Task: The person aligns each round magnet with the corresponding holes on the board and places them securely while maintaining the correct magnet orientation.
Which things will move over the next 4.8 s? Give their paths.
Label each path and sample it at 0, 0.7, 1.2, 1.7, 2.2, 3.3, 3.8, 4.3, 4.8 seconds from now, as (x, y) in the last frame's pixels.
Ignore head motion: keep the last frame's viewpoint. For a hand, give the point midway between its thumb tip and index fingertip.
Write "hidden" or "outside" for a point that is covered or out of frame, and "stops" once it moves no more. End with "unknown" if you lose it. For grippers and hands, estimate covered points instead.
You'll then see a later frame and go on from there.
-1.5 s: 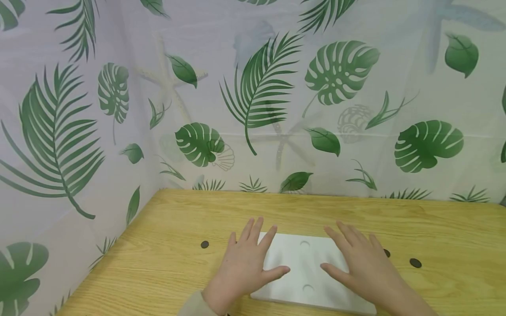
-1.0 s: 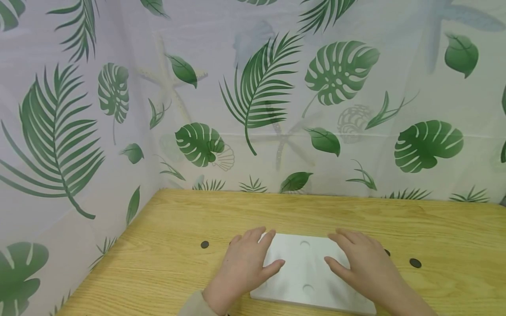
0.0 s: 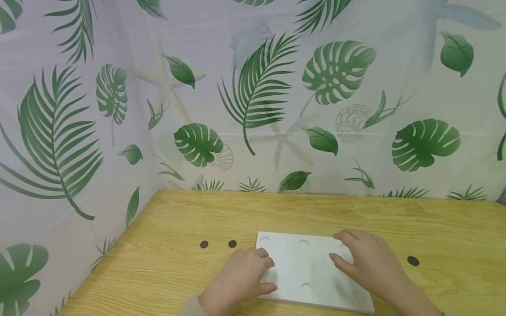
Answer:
left hand: (279, 269) (274, 280) stops
right hand: (333, 241) (346, 243) (351, 249) (356, 254) (361, 261) (365, 270) (365, 273) stops

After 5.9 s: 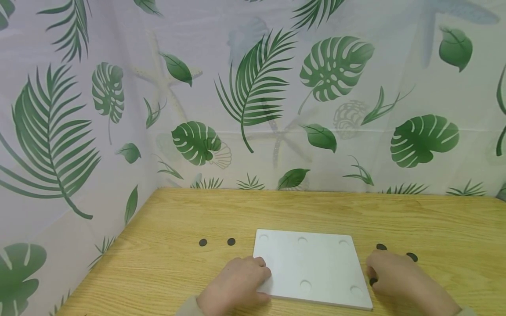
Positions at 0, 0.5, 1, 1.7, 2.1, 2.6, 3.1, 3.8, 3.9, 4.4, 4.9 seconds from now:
round black magnet: (373, 282) (375, 283) (376, 284) (375, 282) (375, 281) (371, 280) (365, 280) (360, 280) (359, 281) (357, 283) (357, 285)
right hand: (372, 271) (373, 270) (378, 274) (376, 271) (374, 270) (370, 273) (365, 274) (359, 274) (358, 275) stops

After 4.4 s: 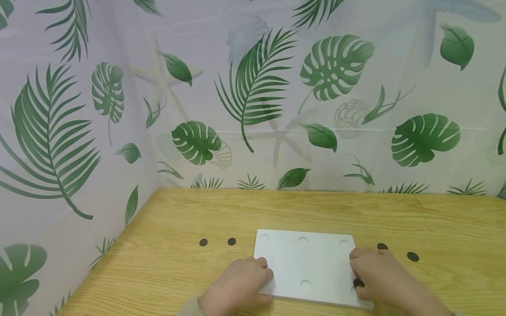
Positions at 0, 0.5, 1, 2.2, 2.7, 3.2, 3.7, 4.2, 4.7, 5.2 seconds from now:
right hand: (358, 277) (358, 278) (358, 278) (358, 280) (351, 269) (343, 252) (340, 250) (343, 248) (350, 245) (351, 245)

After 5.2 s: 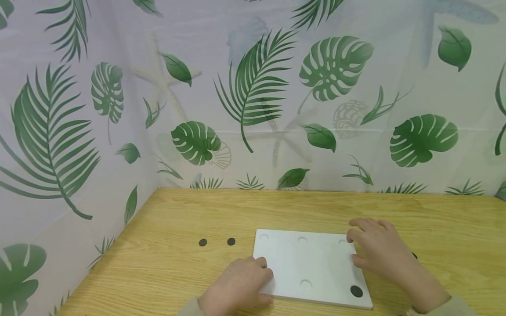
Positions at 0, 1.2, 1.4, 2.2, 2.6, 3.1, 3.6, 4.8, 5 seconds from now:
right hand: (350, 244) (376, 248) (380, 248) (397, 248) (402, 249) (404, 250) (407, 250) (412, 252) (413, 252)

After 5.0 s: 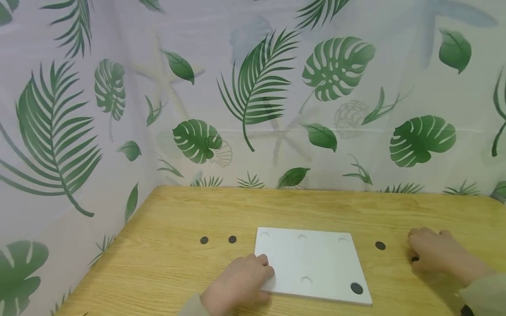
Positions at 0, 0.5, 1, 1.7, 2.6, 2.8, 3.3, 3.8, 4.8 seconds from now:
round black magnet: (414, 260) (419, 260) (415, 261) (387, 250) (352, 238) (350, 237) (344, 238) stops
right hand: (411, 250) (415, 250) (414, 252) (385, 244) (352, 233) (350, 232) (346, 232) (344, 233) (355, 234)

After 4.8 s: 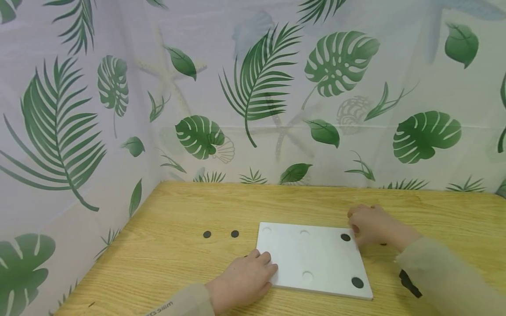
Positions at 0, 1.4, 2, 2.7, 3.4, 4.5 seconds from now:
round black magnet: (383, 244) (380, 240) (380, 242) (349, 249) (317, 266) (307, 275)
right hand: (357, 230) (380, 234) (381, 235) (352, 244) (323, 258) (314, 266)

